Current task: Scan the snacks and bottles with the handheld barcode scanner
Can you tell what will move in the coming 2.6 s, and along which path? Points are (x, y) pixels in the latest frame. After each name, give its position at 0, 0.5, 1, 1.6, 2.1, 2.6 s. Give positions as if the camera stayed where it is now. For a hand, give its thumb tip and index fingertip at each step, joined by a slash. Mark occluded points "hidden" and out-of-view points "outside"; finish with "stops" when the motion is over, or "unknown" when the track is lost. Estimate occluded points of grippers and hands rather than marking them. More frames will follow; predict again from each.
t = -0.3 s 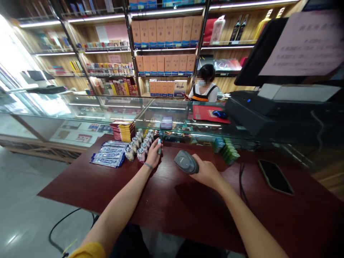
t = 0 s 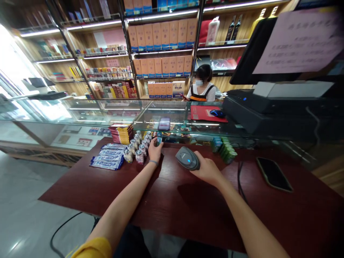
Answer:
gray handheld barcode scanner: (188, 159) (192, 157) (193, 156) (214, 144) (263, 139) (249, 139)
small blue gum pack: (217, 145) (217, 145) (217, 145) (217, 144) (217, 144) (204, 146)
left hand: (163, 143)/(158, 138) (162, 139)/(157, 136) (162, 139)/(157, 136) (171, 139)/(165, 133) (215, 151)/(218, 141) (205, 147)/(201, 143)
right hand: (191, 168)/(191, 159) (195, 166)/(194, 157) (194, 166)/(194, 156) (209, 152)/(212, 145) (249, 144)/(253, 151) (238, 145)/(243, 148)

